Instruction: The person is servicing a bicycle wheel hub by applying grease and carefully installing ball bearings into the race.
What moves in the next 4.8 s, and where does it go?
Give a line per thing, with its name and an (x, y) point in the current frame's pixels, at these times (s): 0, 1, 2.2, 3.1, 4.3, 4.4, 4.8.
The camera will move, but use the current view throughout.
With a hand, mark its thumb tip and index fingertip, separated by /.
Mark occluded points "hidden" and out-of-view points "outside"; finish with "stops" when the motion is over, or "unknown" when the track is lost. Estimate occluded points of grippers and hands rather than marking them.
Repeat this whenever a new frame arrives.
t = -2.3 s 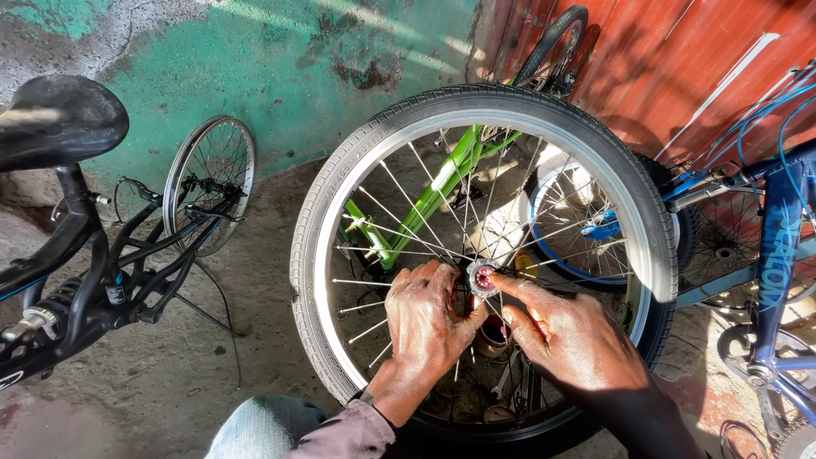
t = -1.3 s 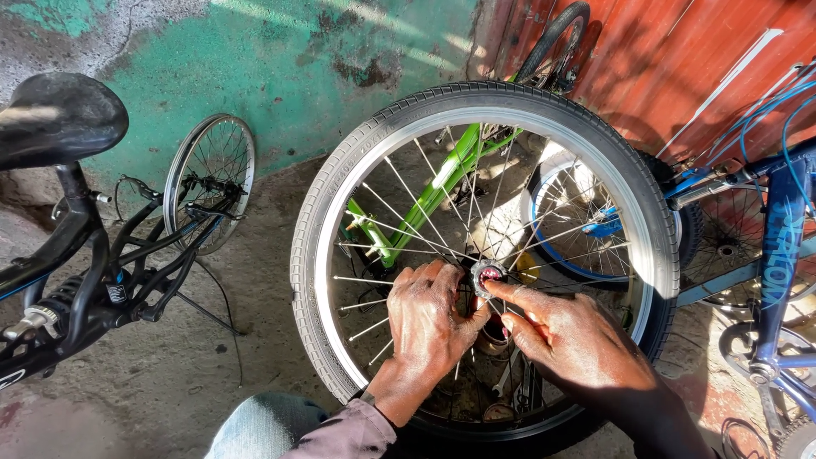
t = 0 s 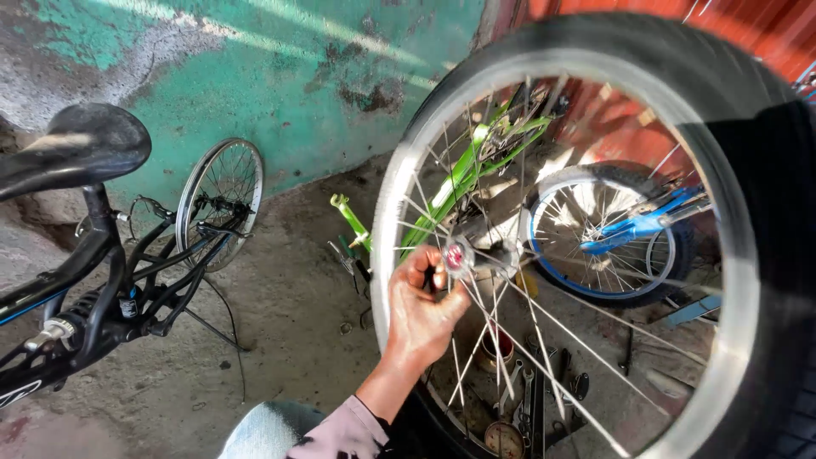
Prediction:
bicycle wheel with black tire and silver rim: (548, 255) (434, 287) (429, 297) (419, 280) (508, 268) (510, 267) (472, 269)
left hand: (467, 278)/(455, 278) (447, 296)/(490, 318) (451, 305)/(474, 321) (442, 277)/(481, 293) (473, 308)/(467, 299) (480, 312)/(475, 303) (484, 326)/(469, 320)

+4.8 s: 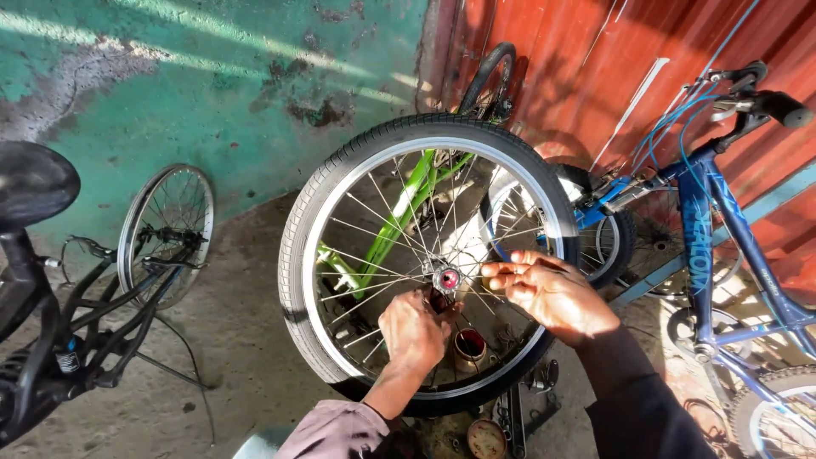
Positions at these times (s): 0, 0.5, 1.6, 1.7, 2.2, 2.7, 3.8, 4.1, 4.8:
bicycle wheel with black tire and silver rim: (433, 268) (450, 287) stops
left hand: (450, 321)/(435, 317) (459, 331)/(438, 319) (475, 342)/(439, 307) (477, 342)/(440, 308) (480, 320)/(445, 327) (477, 323)/(448, 313) (480, 318)/(449, 333) (467, 321)/(446, 318) (464, 325)/(440, 311)
right hand: (524, 274)/(510, 259) (502, 276)/(492, 273) (477, 287)/(473, 281) (470, 292)/(470, 284) (469, 295)/(465, 290) (481, 295)/(470, 285) (473, 310)/(462, 297) (504, 281)/(493, 264) (507, 271)/(486, 268)

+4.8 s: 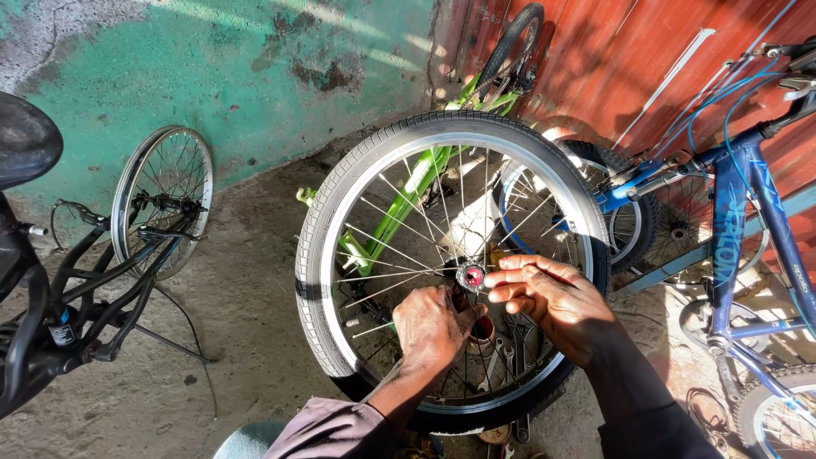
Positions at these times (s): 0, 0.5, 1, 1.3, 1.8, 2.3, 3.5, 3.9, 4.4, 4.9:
bicycle wheel with black tire and silver rim: (459, 273) (459, 278) (453, 282) (450, 283) (448, 283) (447, 283) (444, 298) stops
left hand: (473, 317)/(447, 301) (487, 324)/(448, 306) (464, 337)/(443, 306) (472, 318)/(445, 320) (452, 335)/(444, 309) (458, 335)/(442, 311) (452, 307)/(437, 307) (432, 331)/(425, 314) (467, 323)/(436, 308) (471, 324)/(435, 305)
right hand: (528, 266)/(504, 260) (509, 280)/(494, 269) (487, 291)/(482, 280) (488, 295)/(480, 289) (488, 295)/(480, 292) (486, 294)/(469, 294) (486, 295)/(476, 290) (484, 299)/(476, 305) stops

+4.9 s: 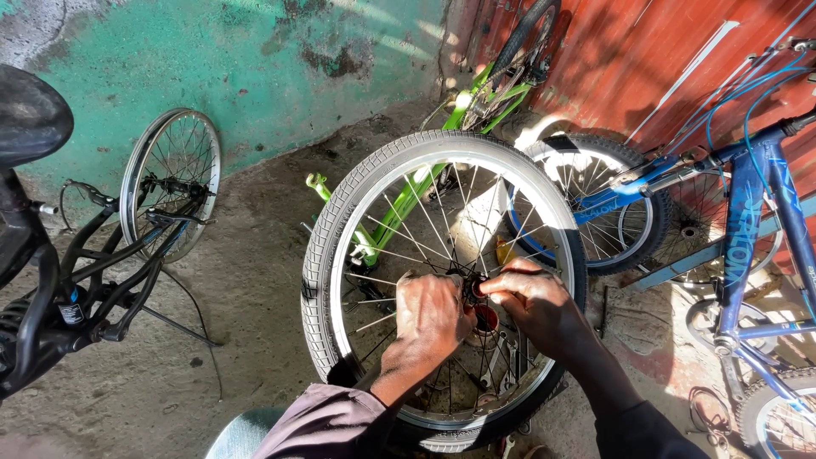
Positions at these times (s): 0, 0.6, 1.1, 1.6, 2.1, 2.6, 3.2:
bicycle wheel with black tire and silver rim: (447, 288) (451, 287) (452, 286) (437, 264) (371, 232) (371, 257) (356, 270)
left hand: (477, 319)/(441, 298) (475, 321)/(440, 291) (483, 320)/(440, 297) (459, 296)/(426, 288) (393, 270)/(372, 269) (379, 276)/(373, 271) (337, 296)/(344, 288)
right hand: (493, 296)/(483, 294) (502, 296)/(490, 296) (501, 300)/(485, 293) (528, 265)/(520, 248) (536, 264)/(539, 254) (445, 378)/(450, 370) (426, 406)/(430, 400)

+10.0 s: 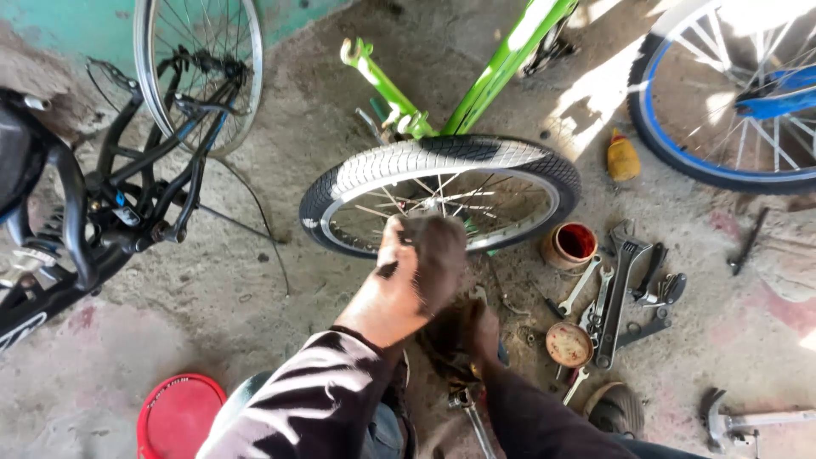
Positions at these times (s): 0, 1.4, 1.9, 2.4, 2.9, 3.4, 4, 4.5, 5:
bicycle wheel with black tire and silver rim: (440, 198) (649, 303) (633, 354) (499, 298) (488, 306) (484, 308) (483, 320) (469, 287) (505, 214)
left hand: (417, 274)/(415, 271) (440, 232)/(465, 227) (500, 240)/(526, 257) (498, 263)/(550, 300) (485, 281)/(545, 286) (518, 280)/(535, 318) (537, 290)/(532, 360) (511, 277)/(501, 296) (467, 266)/(487, 276)
right hand: (453, 317)/(462, 312) outside outside (701, 311)/(682, 302) (644, 350)/(621, 323) (601, 358)/(601, 353) (593, 352)/(599, 348) (566, 358)/(597, 346) (625, 312)/(615, 307)

